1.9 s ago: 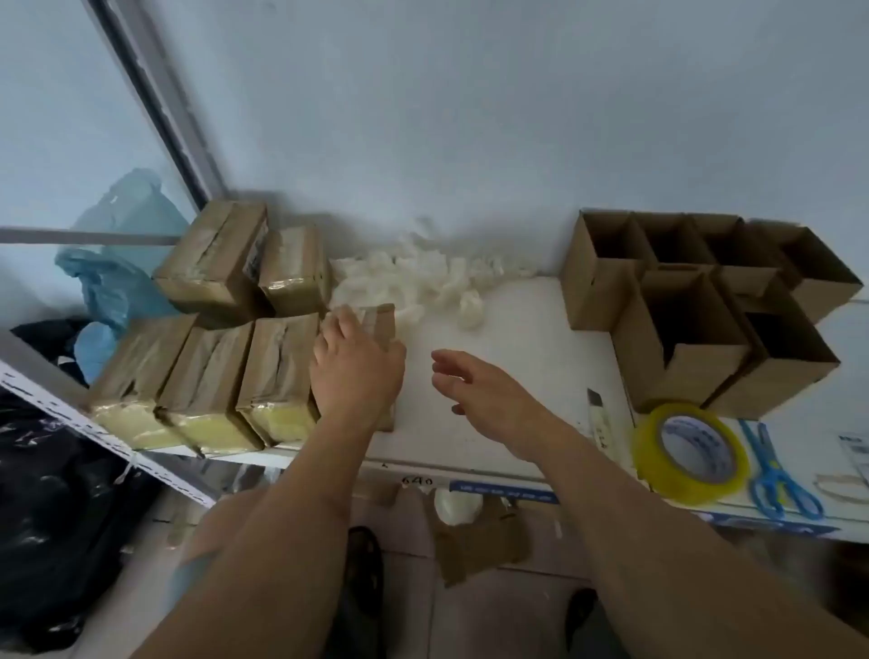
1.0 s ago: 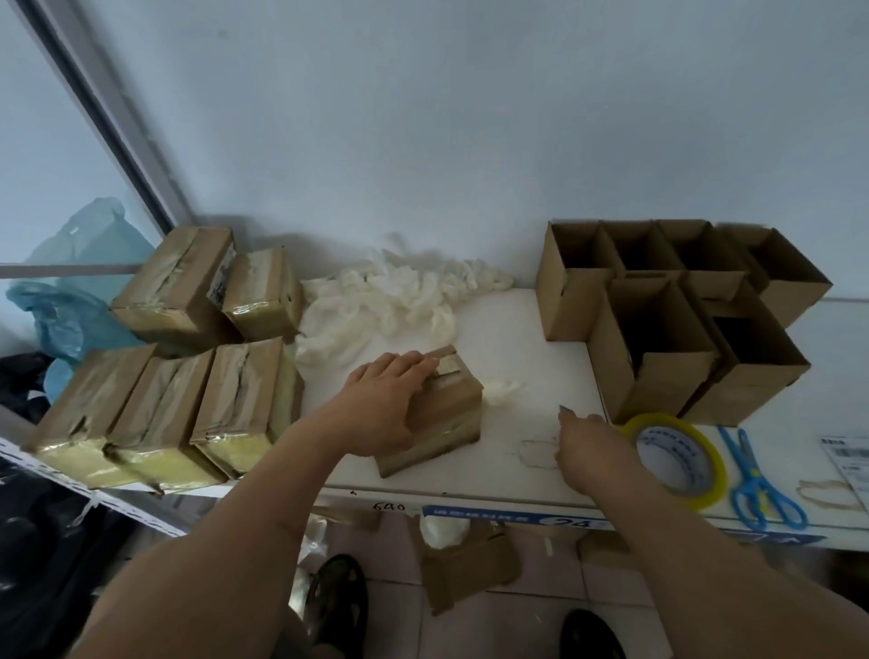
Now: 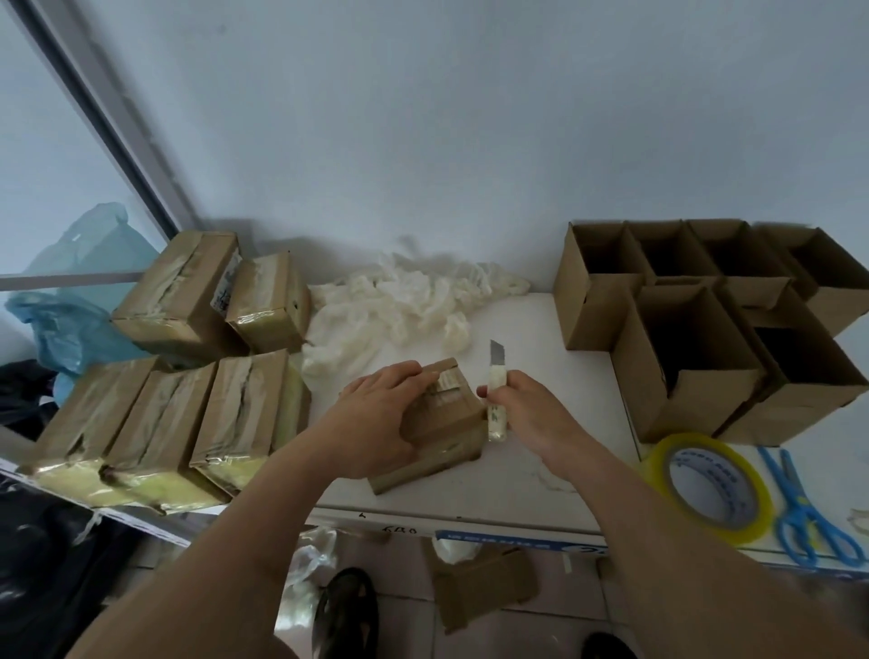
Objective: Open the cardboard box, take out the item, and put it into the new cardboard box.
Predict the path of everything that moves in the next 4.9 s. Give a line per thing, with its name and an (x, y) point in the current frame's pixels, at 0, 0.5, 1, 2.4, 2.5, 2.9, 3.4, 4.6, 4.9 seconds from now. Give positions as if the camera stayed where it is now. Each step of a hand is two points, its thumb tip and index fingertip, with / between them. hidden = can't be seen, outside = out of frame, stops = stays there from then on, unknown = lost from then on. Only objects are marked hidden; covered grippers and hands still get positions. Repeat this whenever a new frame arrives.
small taped cardboard box: (432, 427) (418, 431) (423, 432) (417, 449) (426, 448) (456, 452) (464, 442) stops
cream utility knife: (497, 394) (481, 374) (495, 386) (524, 394) (535, 384) (577, 405) (583, 413) (579, 443) (584, 458)
left hand: (415, 446)/(440, 365) (446, 429)/(434, 354) (450, 438)/(444, 361) (458, 396)/(423, 350) (451, 388)/(418, 357) (454, 409)/(438, 355) (478, 459)/(452, 375) stops
right hand: (491, 385)/(480, 386) (488, 378)/(481, 386) (499, 379)/(493, 399) (529, 388)/(512, 374) (533, 380)/(518, 377) (534, 393)/(541, 411) (558, 405)/(558, 398) (560, 431)/(561, 428) (563, 445)/(563, 445)

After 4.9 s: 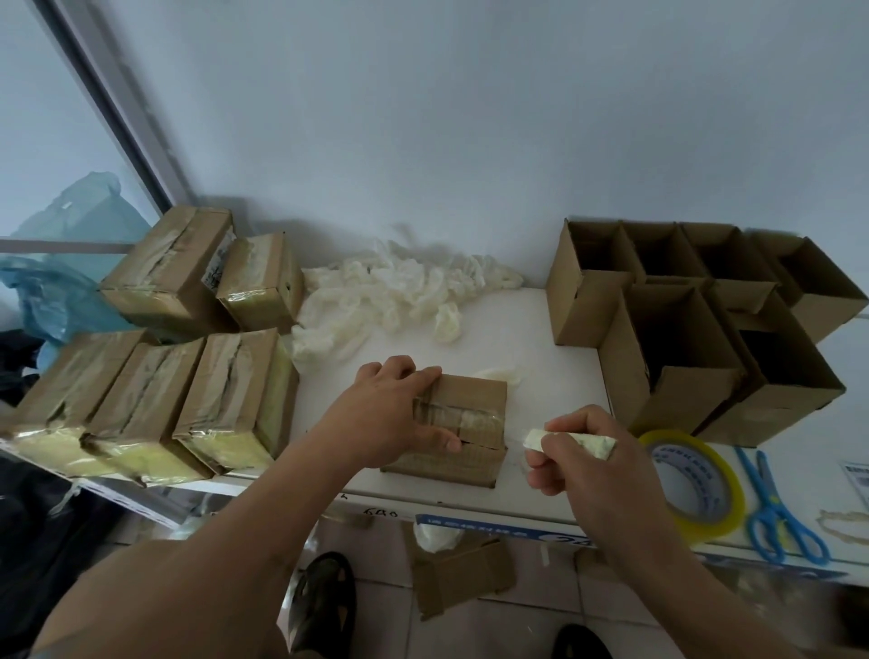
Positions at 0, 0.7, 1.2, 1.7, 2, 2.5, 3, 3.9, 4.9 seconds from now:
small taped cardboard box: (452, 429) (440, 430) (443, 431) (450, 428) (454, 424) (453, 422) (451, 416) (442, 407) (439, 406)
cream utility knife: (563, 443) (425, 367) (421, 368) (464, 387) (467, 375) (452, 371) (501, 403) (553, 398) (509, 462)
left hand: (464, 443)/(440, 360) (417, 413)/(399, 421) (409, 399)/(394, 432) (410, 394)/(402, 429) (423, 384)/(411, 389) (423, 389)/(417, 398) (414, 384)/(414, 402) (408, 377)/(407, 380) (437, 382)/(397, 338)
right hand: (545, 434)/(545, 433) (411, 376)/(410, 369) (411, 373)/(409, 372) (458, 391)/(454, 394) (459, 376)/(452, 374) (443, 372)/(434, 373) (492, 399)/(479, 399) (544, 393)/(528, 384) (437, 404)/(459, 369)

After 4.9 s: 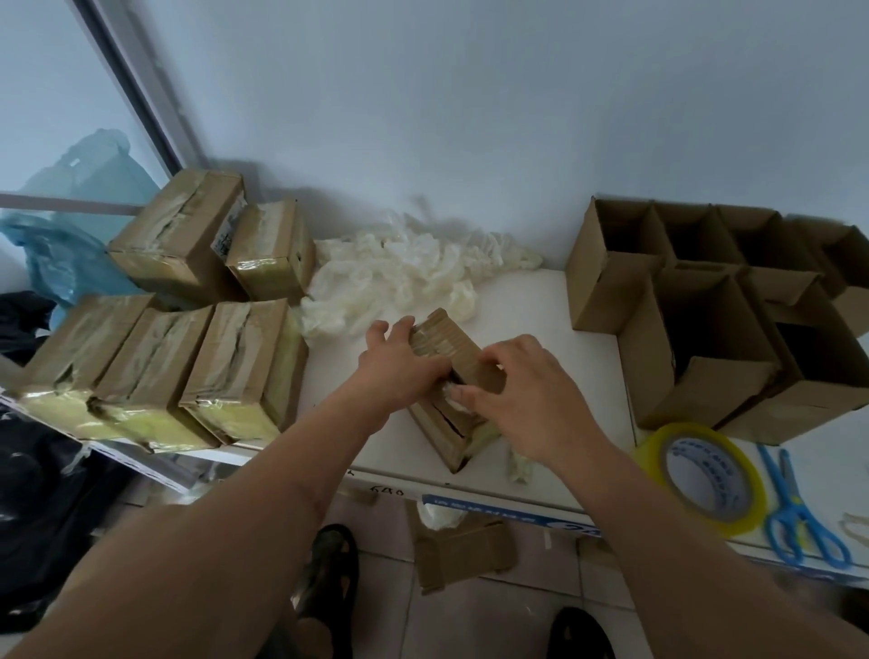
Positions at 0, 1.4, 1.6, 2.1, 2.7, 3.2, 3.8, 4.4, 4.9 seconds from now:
small taped cardboard box: (451, 387) (464, 375) (460, 376) (450, 372) (452, 378) (450, 379) (443, 385) (394, 343) (402, 336)
red and white snack packet: hidden (456, 351) (456, 351) (456, 351) (456, 351) (455, 366) (437, 358) (459, 314) (555, 328)
left hand: (450, 362)/(409, 315) (413, 331)/(363, 293) (424, 333)/(399, 292) (414, 286)/(403, 321) (399, 298)/(400, 317) (404, 303)/(405, 286) (401, 310)/(392, 309) (363, 272)/(362, 284) (422, 259)/(407, 243)
right hand: (450, 385)/(473, 350) (529, 340)/(519, 358) (523, 342)/(513, 355) (499, 356)/(473, 354) (468, 372)/(476, 341) (457, 368)/(479, 341) (438, 362)/(455, 363) (474, 310)/(484, 322) (561, 322)/(573, 333)

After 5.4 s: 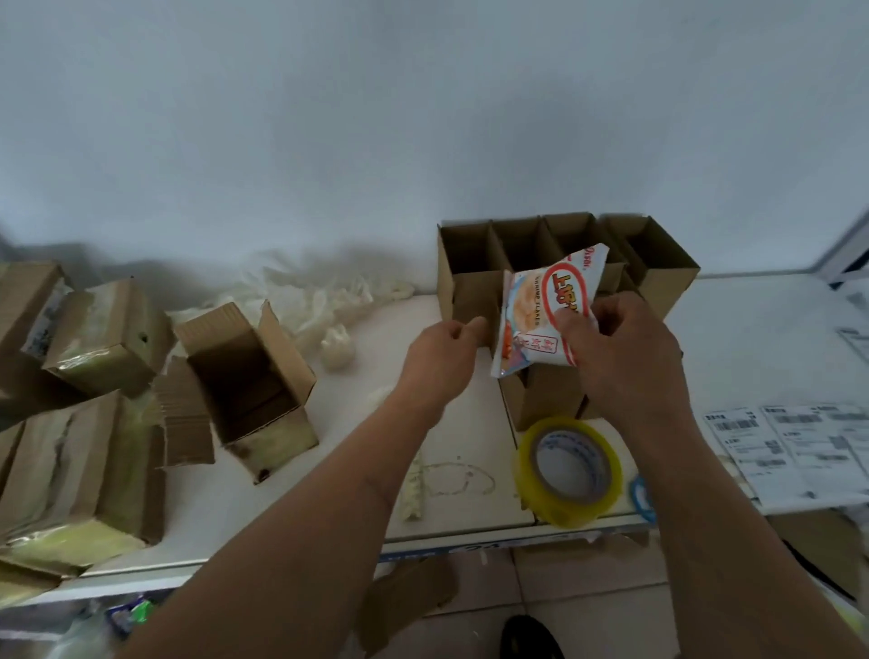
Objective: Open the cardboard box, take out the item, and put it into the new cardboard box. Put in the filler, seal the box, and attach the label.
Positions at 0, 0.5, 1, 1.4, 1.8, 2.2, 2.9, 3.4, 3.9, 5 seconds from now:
red and white snack packet: (546, 312) (568, 304) (485, 338) (457, 371) (460, 381) (406, 402) (347, 440) (364, 447) (345, 415) (345, 415)
new plain cardboard box: (543, 380) (544, 357) (475, 384) (449, 393) (452, 392) (402, 419) (344, 454) (363, 460) (359, 449) (360, 433)
small white filler wad: (337, 348) (337, 348) (337, 348) (337, 348) (337, 348) (337, 348) (337, 348) (337, 348) (337, 348) (364, 347)
left hand: (479, 313)/(481, 343) (498, 331)/(507, 350) (443, 386)/(460, 389) (442, 402)/(462, 415) (447, 401)/(455, 410) (357, 397)/(378, 405) (295, 433)/(323, 439) (329, 452)/(290, 363) (339, 447)/(290, 401) (322, 414)/(326, 360)
right hand: (558, 304)/(576, 305) (568, 308)/(592, 305) (494, 345)/(513, 330) (466, 366)/(480, 349) (467, 365)/(479, 364) (436, 359)/(453, 395) (397, 383)/(413, 425) (397, 394)/(414, 429) (376, 388)/(377, 416) (353, 356)/(358, 338)

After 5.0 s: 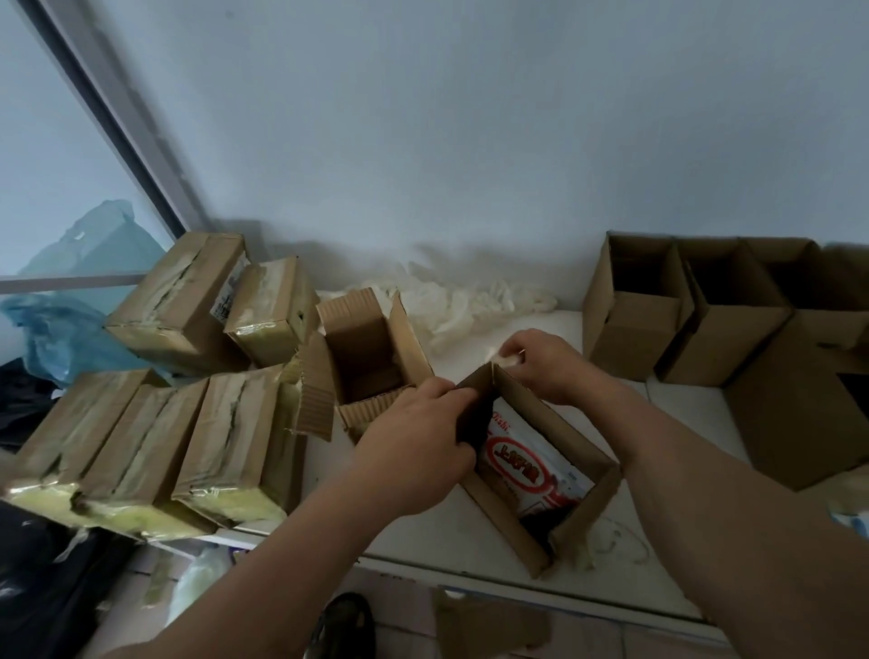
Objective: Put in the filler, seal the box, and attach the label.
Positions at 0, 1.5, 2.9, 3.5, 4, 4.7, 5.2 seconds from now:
new plain cardboard box: (527, 469) (544, 434) (480, 405) (476, 399) (490, 403) (490, 403) (498, 410)
small white filler wad: (505, 359) (549, 387) (477, 378) stops
crumpled white filler strip: hidden hidden hidden (441, 286) (470, 281) (504, 265) (536, 318)
left hand: (477, 433)/(483, 373) (552, 468)/(524, 392) (468, 423)/(456, 388) (477, 443)/(460, 407) (459, 322)/(453, 336) (467, 313)/(436, 268) (475, 352)/(469, 344)
right hand: (496, 368)/(500, 349) (545, 372)/(553, 376) (434, 317)/(436, 292) (447, 277)/(454, 284) (485, 262)/(493, 271) (523, 230)/(521, 241) (556, 288)/(551, 294)

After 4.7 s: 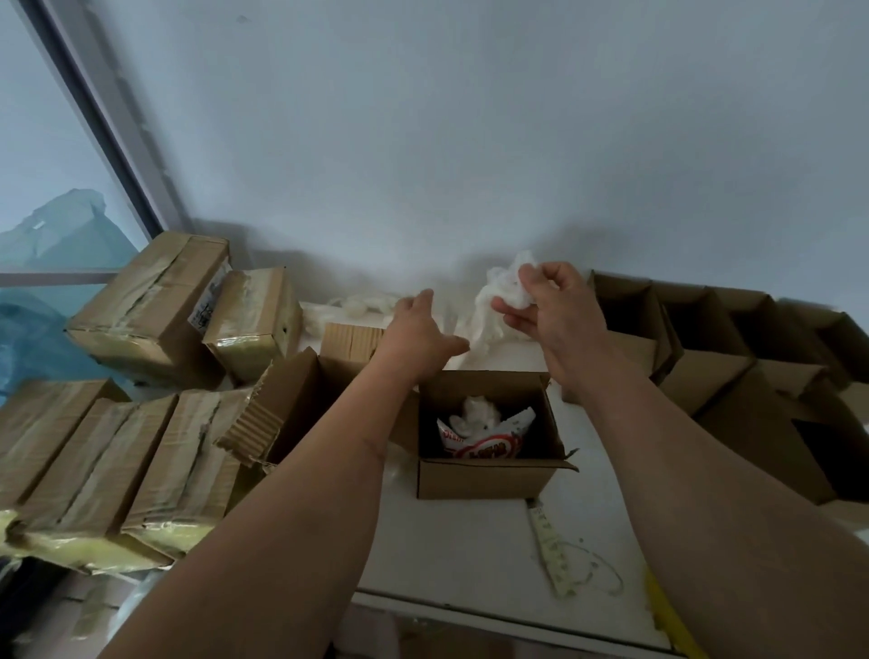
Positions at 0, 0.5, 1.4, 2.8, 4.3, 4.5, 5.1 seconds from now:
crumpled white filler strip: (502, 299) (536, 356) (504, 438) (521, 430) hidden hidden hidden
left hand: (461, 341)/(430, 293) (473, 384)/(466, 375) (467, 412)/(446, 399) (464, 396)/(456, 383) (478, 404)/(456, 375) (475, 402)/(458, 384) (489, 398)/(447, 364)
right hand: (524, 267)/(521, 277) (559, 330)/(552, 334) (499, 414)/(496, 422) (477, 480)/(490, 394) (512, 424)/(524, 392) (508, 427)/(524, 410) (545, 551)/(576, 521)

